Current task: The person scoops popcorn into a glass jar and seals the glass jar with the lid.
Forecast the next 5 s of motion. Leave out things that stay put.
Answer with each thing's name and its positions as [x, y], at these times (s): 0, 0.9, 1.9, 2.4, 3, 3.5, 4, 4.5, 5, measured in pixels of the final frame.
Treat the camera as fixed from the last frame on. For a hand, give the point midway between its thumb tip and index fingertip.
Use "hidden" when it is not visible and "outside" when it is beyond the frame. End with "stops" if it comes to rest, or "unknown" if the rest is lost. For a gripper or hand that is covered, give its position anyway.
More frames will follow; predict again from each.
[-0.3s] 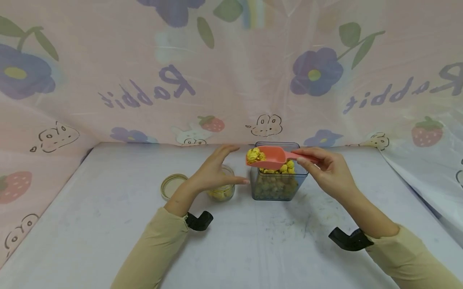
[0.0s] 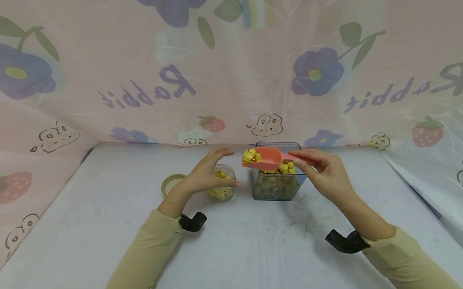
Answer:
pink plastic scoop: [269, 158] [251, 165] [245, 170] [243, 174] [242, 177] [241, 176] [242, 173] stops
left hand: [238, 168] [226, 177] stops
right hand: [295, 158] [276, 167] [269, 175] [266, 180] [263, 181] [261, 179] [262, 177] [262, 175] [265, 173]

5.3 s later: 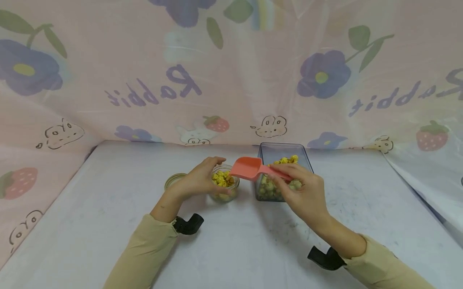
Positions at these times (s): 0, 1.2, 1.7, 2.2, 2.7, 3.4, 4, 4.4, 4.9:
pink plastic scoop: [250, 169] [279, 154] [292, 156] [295, 158] [294, 161] [295, 165] [291, 165] [286, 168] [284, 168]
left hand: [230, 176] [261, 161] [270, 157] [274, 156] stops
right hand: [273, 172] [308, 162] [320, 162] [321, 162] [318, 162] [315, 163] [305, 158] [297, 163] [299, 163]

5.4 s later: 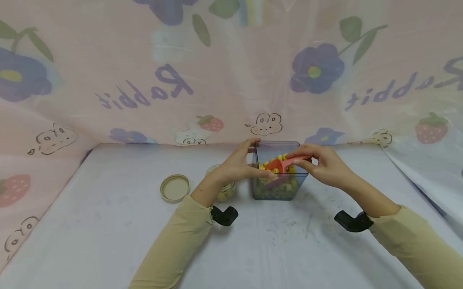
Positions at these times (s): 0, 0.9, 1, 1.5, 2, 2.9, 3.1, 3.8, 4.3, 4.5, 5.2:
pink plastic scoop: [279, 166] [283, 162] [283, 162] [284, 159] [286, 156] [291, 151] [291, 151] [279, 151] [262, 155] [256, 158] [247, 165]
left hand: [270, 156] [270, 156] [270, 155] [269, 155] [269, 155] [260, 146] [260, 145] [241, 151] [229, 157] [226, 159] [221, 173]
right hand: [294, 162] [301, 158] [302, 158] [307, 154] [309, 153] [317, 148] [318, 148] [307, 148] [290, 152] [284, 155] [276, 168]

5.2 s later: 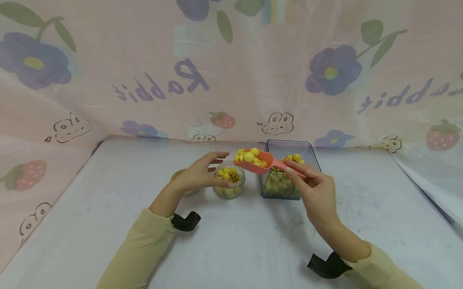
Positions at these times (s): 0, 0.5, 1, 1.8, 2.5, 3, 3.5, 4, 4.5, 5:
pink plastic scoop: [260, 162] [253, 170] [250, 173] [248, 174] [252, 173] [253, 172] [257, 171] [261, 160] [281, 147] [294, 147]
right hand: [289, 167] [279, 177] [273, 181] [269, 177] [273, 177] [274, 174] [279, 171] [291, 164] [314, 154] [324, 154]

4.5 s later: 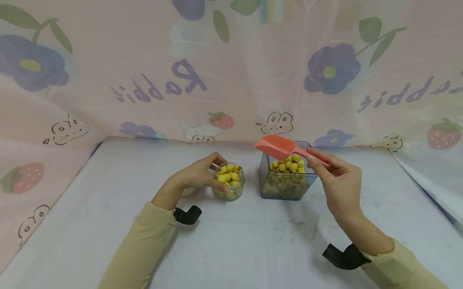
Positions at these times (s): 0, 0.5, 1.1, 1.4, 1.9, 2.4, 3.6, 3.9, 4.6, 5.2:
pink plastic scoop: [279, 147] [292, 147] [294, 149] [291, 152] [287, 163] [287, 163] [286, 171] stops
right hand: [313, 154] [324, 153] [325, 156] [322, 159] [311, 165] [311, 165] [318, 163] [308, 167] [270, 181] [247, 184]

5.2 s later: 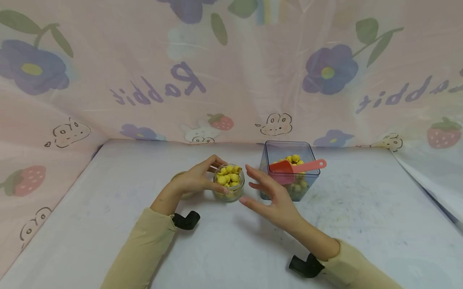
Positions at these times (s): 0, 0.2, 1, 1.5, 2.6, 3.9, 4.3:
left hand: [229, 179] [229, 179] [228, 180] [228, 180] [224, 179] [184, 185] [182, 187]
right hand: [246, 185] [243, 184] [238, 183] [235, 182] stops

